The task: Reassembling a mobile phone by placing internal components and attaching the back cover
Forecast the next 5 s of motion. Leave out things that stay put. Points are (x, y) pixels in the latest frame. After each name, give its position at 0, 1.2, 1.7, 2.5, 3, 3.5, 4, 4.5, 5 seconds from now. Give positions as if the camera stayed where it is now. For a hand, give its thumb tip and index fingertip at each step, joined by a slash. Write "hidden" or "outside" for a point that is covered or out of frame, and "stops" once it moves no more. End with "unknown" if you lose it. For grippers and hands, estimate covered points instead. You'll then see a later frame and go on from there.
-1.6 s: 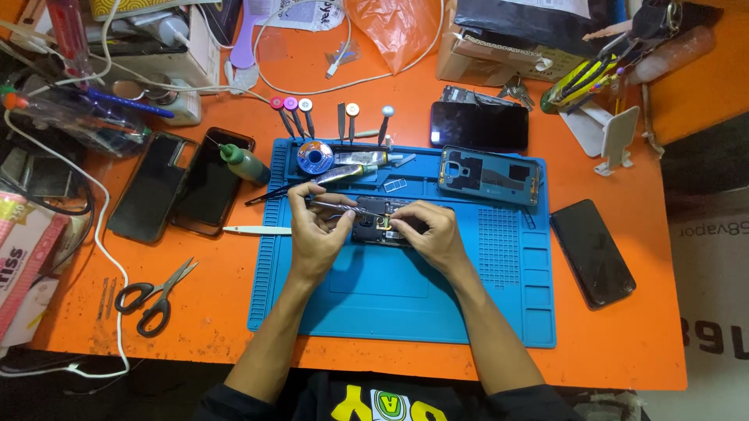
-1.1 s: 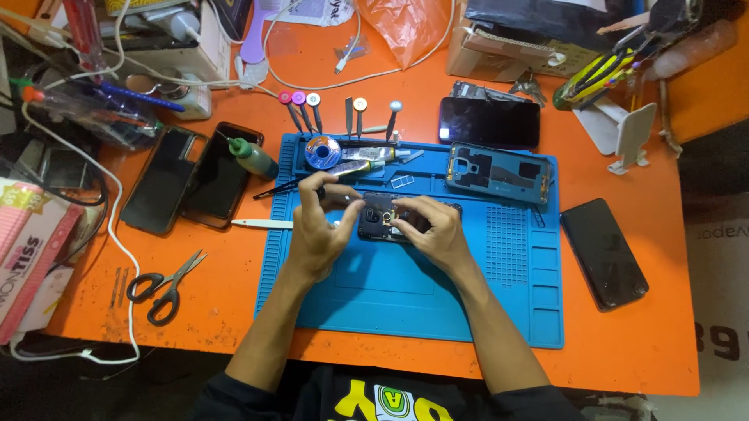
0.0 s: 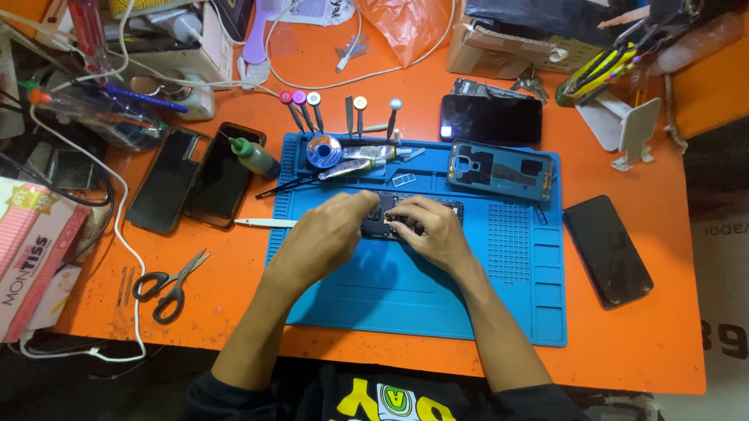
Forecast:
black and silver precision screwdriver: hidden hidden hidden (401, 164) (357, 188) (356, 188) (355, 190) (339, 180) (352, 180)
left hand: (359, 218)/(369, 208) (369, 212)/(367, 206) (361, 215)/(366, 201) (410, 167)/(399, 147) (364, 189)/(339, 165) (368, 192)/(343, 170) (371, 195)/(347, 177) (352, 180)/(339, 157) (361, 186)/(357, 167)
right hand: (393, 222)/(390, 213) (394, 220)/(389, 214) (408, 212)/(411, 213) (402, 225)/(412, 230) (409, 206)/(407, 198) (410, 205)/(408, 204) (409, 205)/(404, 202) (400, 214)/(396, 204) (399, 214)/(396, 204)

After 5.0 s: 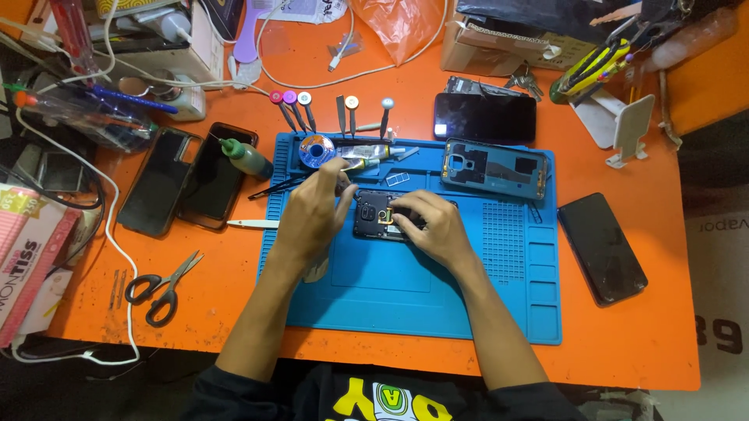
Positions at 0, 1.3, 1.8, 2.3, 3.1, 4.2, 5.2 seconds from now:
black and silver precision screwdriver: (344, 180) hidden hidden hidden (411, 170) (351, 187) hidden
left hand: (354, 186)/(349, 167) (361, 187)/(352, 177) (363, 186)/(357, 180) (353, 191)/(354, 180) (414, 174)/(406, 159) (362, 187)/(332, 168) (375, 223)/(370, 198)
right hand: (393, 214)/(390, 204) (394, 213)/(391, 204) (395, 212)/(391, 204) (422, 198)/(421, 190) (456, 195)/(455, 195) (404, 208)/(399, 204) (402, 212)/(394, 203)

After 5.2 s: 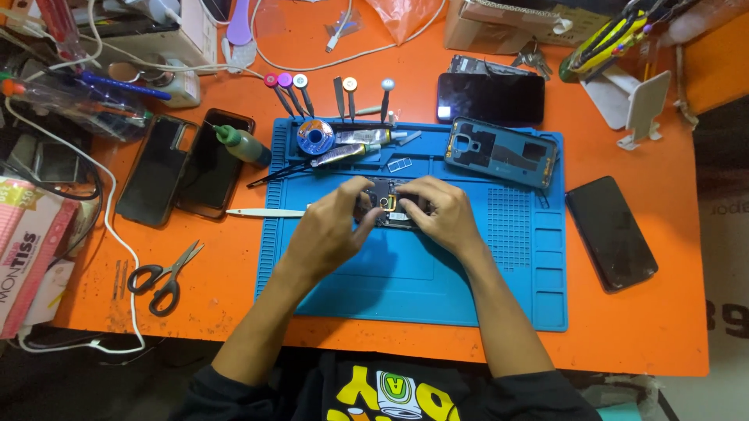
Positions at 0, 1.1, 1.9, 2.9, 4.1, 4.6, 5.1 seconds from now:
left hand: (376, 210)/(370, 184) (388, 206)/(379, 204) (385, 219)/(391, 215) (381, 220)/(381, 220) (341, 174)/(312, 148) (329, 175)/(294, 142) (334, 177)/(323, 169)
right hand: (404, 199)/(396, 189) (403, 197)/(396, 191) (404, 198)/(397, 191) (409, 194)/(401, 190) (452, 184)/(451, 186) (442, 189)/(443, 185) (425, 233)/(445, 188)

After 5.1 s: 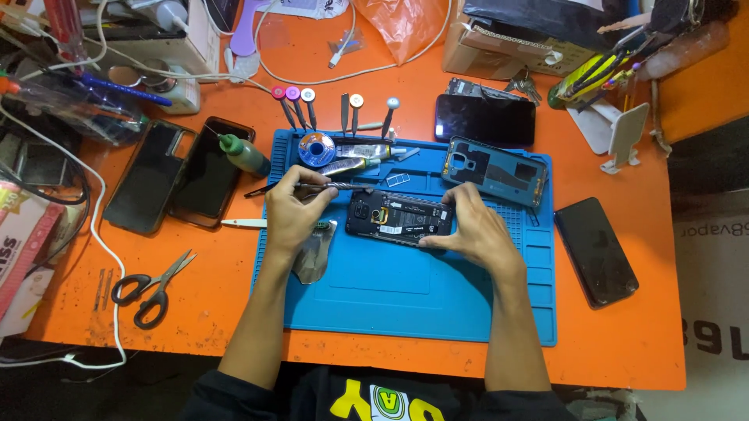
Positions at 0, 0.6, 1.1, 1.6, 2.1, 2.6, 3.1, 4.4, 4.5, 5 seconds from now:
black and silver precision screwdriver: (330, 186) (336, 204) (341, 210) stops
white toothbrush: (252, 222) (252, 222) (281, 233) (375, 225) (387, 226) (410, 233) (339, 220) (420, 235) (436, 238) (356, 217)
left hand: (336, 190)/(325, 181) (322, 205)/(328, 189) (294, 228)/(297, 223) (374, 229)/(380, 225) (378, 228)/(400, 212) (408, 228)/(426, 214) (331, 221)/(349, 203) (416, 232)/(435, 216) (427, 235)/(449, 221) (349, 223)/(367, 199)
right hand: (423, 247)/(443, 204) (434, 227)/(438, 187) (431, 222)/(438, 202) (425, 221)/(436, 201) (425, 223)/(436, 204) (425, 224)/(429, 196) (427, 226)/(426, 188) (425, 230)/(429, 178) (426, 229)/(430, 177) (425, 225)/(418, 190)

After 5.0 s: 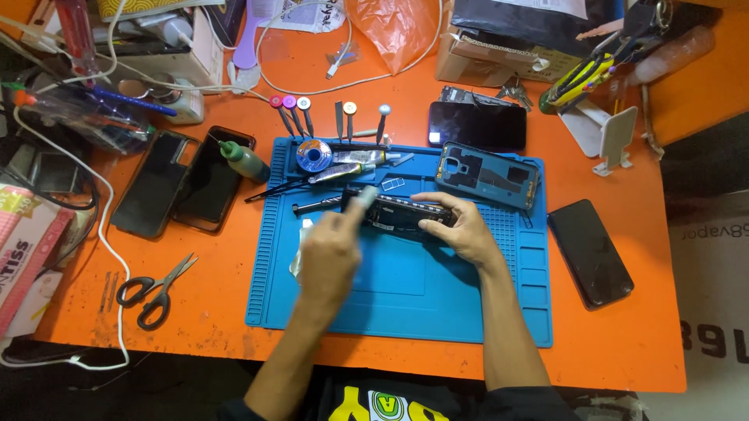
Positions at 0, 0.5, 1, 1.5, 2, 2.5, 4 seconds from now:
opened black smartphone: (401, 215) (395, 218) (423, 198) (421, 200) (423, 199) (418, 222) (420, 219)
white toothbrush: (350, 216) (309, 203) (380, 200) (377, 190) (415, 200) (363, 189) (394, 250)
left hand: (345, 225)/(363, 201) (308, 208)/(318, 190) (375, 211)/(394, 185) (369, 205)/(389, 175) (406, 214)/(428, 185) (364, 189)/(378, 173) (389, 259)/(410, 253)
right hand: (420, 226)/(413, 193) (412, 223)/(417, 203) (413, 219)/(419, 194) (414, 219)/(412, 200) (409, 221)/(404, 213) (423, 208)/(408, 186) (424, 210)/(412, 187)

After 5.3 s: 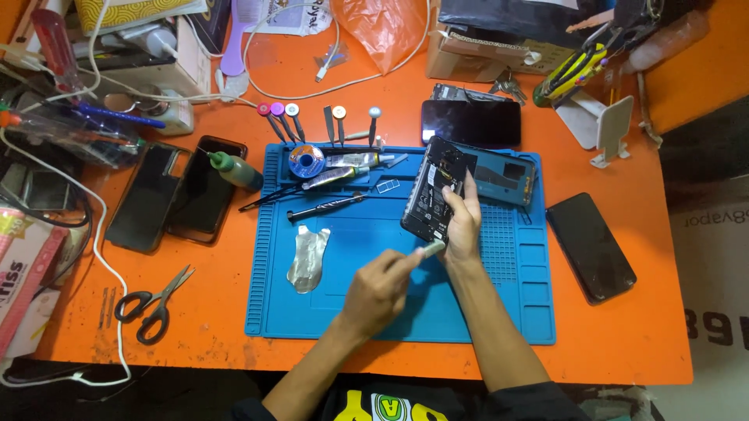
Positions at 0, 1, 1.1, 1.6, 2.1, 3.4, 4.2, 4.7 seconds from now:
opened black smartphone: (438, 192) (423, 182) (425, 183) (428, 195) (442, 188) (389, 223) (348, 205) (365, 211)
white toothbrush: (410, 260) (374, 239) (349, 223) (362, 270) (389, 240) hidden hidden hidden
teal phone back cover: (489, 177) (489, 177) (489, 177) (489, 177) (489, 177) (482, 173) (458, 167) (410, 199)
left hand: (403, 269)/(423, 257) (368, 249)/(386, 234) (346, 234)/(360, 218) (375, 236)/(374, 238) (384, 257)/(385, 231) (374, 230)/(374, 203) (316, 196)/(364, 182) (380, 221)/(343, 166)
right hand: (444, 190)/(459, 165) (435, 191)/(437, 176) (437, 191)/(438, 176) (441, 193)/(440, 166) (452, 189)/(452, 162) (506, 176)/(534, 154) (460, 215)/(466, 163) (432, 196)/(418, 174)

